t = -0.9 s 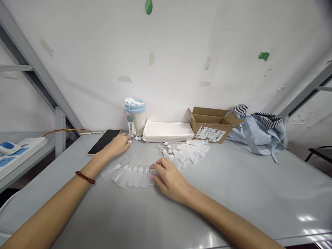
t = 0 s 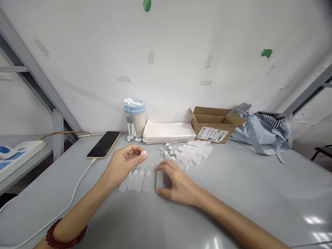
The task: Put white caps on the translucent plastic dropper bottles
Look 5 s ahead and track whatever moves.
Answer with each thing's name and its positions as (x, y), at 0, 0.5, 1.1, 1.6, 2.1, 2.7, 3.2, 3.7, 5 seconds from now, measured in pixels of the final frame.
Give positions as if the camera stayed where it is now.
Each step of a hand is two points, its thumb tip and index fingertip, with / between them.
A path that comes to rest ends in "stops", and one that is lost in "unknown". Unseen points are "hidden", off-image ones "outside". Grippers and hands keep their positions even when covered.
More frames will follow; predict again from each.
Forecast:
translucent dropper bottle: (160, 179) (166, 172) (165, 172) (166, 166) (165, 172) (168, 174) stops
small white cap: (144, 152) (155, 161) (155, 163) (157, 164) (160, 171) (162, 174) (162, 175) (161, 172) (159, 176)
left hand: (148, 154)/(144, 152) (157, 158)/(160, 161) (156, 161)/(158, 162) (159, 164)/(158, 164) (160, 172)/(163, 171) (163, 175)/(164, 176) (162, 176)/(164, 178) (163, 177)/(158, 187) (162, 171)/(161, 190)
right hand: (159, 191)/(155, 172) (168, 185)/(163, 160) (170, 182)/(164, 163) (171, 167)/(162, 163) (166, 170)/(164, 180) (165, 173)/(163, 180) (165, 172)/(166, 183) (169, 179)/(163, 173) (170, 175)/(164, 172)

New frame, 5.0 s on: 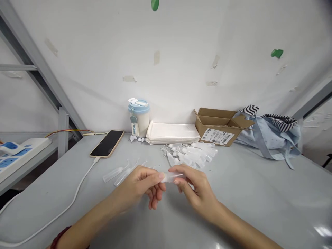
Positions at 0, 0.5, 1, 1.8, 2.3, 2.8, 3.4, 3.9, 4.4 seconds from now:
translucent dropper bottle: (172, 178) (171, 173) (195, 146) hidden hidden hidden hidden hidden hidden
translucent dropper bottle: (150, 184) (150, 184) (150, 184) (150, 184) (150, 186) (162, 181) (168, 175) (172, 173) (173, 173)
small white cap: (163, 178) (165, 172) (189, 142) hidden hidden hidden hidden hidden hidden
small white cap: hidden hidden hidden hidden hidden (143, 154) (157, 166) (164, 172) (167, 173)
left hand: (166, 173)/(164, 193) (169, 174)/(163, 189) (134, 142)/(134, 145) (135, 142)/(135, 137) (135, 146)/(135, 147) (144, 154)/(144, 154) (158, 168)/(158, 167) (168, 173)/(170, 177) (169, 174)/(169, 177)
right hand: (175, 178)/(168, 174) (175, 168)/(172, 174) (195, 146)/(196, 144) (162, 184)/(155, 176) (153, 198)/(147, 188) (163, 189)/(159, 188) (169, 177)/(163, 174) (170, 172)/(171, 174) (172, 172)/(171, 173)

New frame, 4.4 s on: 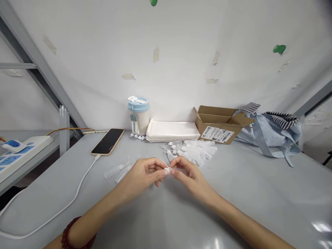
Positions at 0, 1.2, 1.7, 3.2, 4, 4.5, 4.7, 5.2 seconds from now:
translucent dropper bottle: (173, 170) (174, 174) (173, 172) (173, 165) (173, 168) (174, 163) (174, 165) (175, 166)
left hand: (169, 171)/(169, 174) (170, 176)/(172, 177) (173, 174)/(168, 175) (166, 162)/(165, 169) (167, 171)/(165, 178) (166, 163)/(166, 175) (167, 166)/(165, 179) (167, 170)/(166, 181)
right hand: (172, 169)/(171, 170) (172, 171)/(174, 172) (172, 170)/(175, 172) (175, 168)/(172, 163) (178, 162)/(176, 170) (178, 163)/(175, 161) (178, 165)/(174, 163) (180, 157)/(179, 169)

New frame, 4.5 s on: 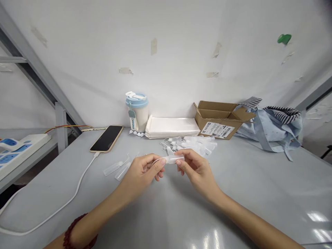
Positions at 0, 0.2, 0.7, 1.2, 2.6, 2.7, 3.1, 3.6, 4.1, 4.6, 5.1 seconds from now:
translucent dropper bottle: (174, 159) (174, 160) (174, 162) (202, 132) hidden hidden hidden hidden hidden hidden hidden
translucent dropper bottle: hidden hidden hidden (142, 176) (142, 176) (142, 176) (143, 173) (153, 172) (165, 166) (163, 172) (162, 179)
small white cap: (165, 160) (165, 162) (167, 164) (195, 131) hidden hidden hidden hidden hidden hidden hidden
small white cap: hidden hidden hidden hidden (131, 139) (130, 141) (140, 148) (139, 147) (151, 156) (156, 160) (159, 166)
left hand: (166, 159)/(165, 171) (166, 162)/(165, 175) (167, 166)/(165, 177) (144, 134)/(143, 142) (132, 139)/(131, 137) (135, 142)/(132, 140) (142, 151)/(141, 149) (142, 150)/(139, 147) (155, 157)/(153, 156) (156, 160)/(158, 158) (162, 164)/(164, 167)
right hand: (177, 159)/(175, 157) (177, 161)/(173, 158) (179, 153)/(179, 165) (208, 131)/(204, 132) (156, 168)/(157, 172) (147, 171)/(150, 170) (135, 182)/(147, 167) (154, 178)/(156, 172) (163, 161)/(161, 161) (161, 168)/(157, 170) (161, 173)/(156, 176)

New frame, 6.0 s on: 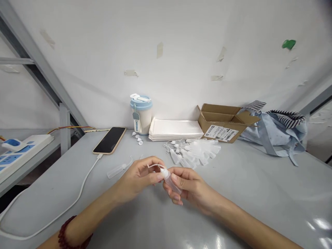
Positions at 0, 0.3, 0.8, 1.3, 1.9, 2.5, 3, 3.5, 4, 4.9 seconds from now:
translucent dropper bottle: (173, 183) (172, 180) (175, 187) (175, 184) (174, 172) (175, 170) (171, 173) (174, 172) (172, 174) (172, 168)
left hand: (165, 172)/(164, 174) (167, 174)/(168, 173) (167, 184)/(172, 177) (166, 175)/(169, 174) (163, 169)/(165, 171) (167, 172)/(165, 176) (162, 166)/(160, 182) (166, 172)/(164, 190) (168, 177)/(166, 186) (163, 170)/(163, 175)
right hand: (171, 174)/(166, 186) (168, 176)/(164, 185) (171, 177)/(166, 184) (172, 171)/(167, 170) (175, 166)/(170, 174) (178, 167)/(176, 170) (176, 175)/(171, 171) (180, 173)/(171, 167) (175, 166)/(177, 180) (173, 171)/(168, 167)

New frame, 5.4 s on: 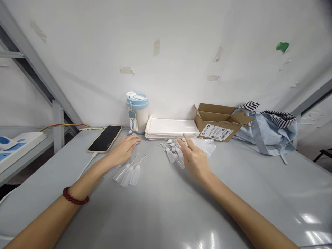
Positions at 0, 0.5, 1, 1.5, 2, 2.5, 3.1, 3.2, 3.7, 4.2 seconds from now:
translucent dropper bottle: (135, 176) (135, 176) (135, 176) (137, 178) (156, 168) (167, 175) stops
small white cap: hidden (134, 146) (128, 147) (131, 147) (143, 152) (158, 170) (159, 172) stops
left hand: (136, 143)/(142, 142) (134, 145)/(139, 146) (129, 147)/(131, 147) (132, 148)/(133, 148) (146, 153)/(143, 152) (162, 173)/(163, 169) (162, 173)/(164, 172) (161, 174)/(164, 171) (161, 175)/(165, 172) (159, 175)/(163, 160)
right hand: (184, 148)/(177, 141) (167, 165)/(162, 167) (135, 169)/(142, 167) (138, 172)/(144, 175) (155, 169)/(157, 170) (163, 177)/(162, 174) (166, 179)/(162, 173) (167, 177)/(163, 174) (164, 180)/(162, 174) (165, 181)/(163, 174)

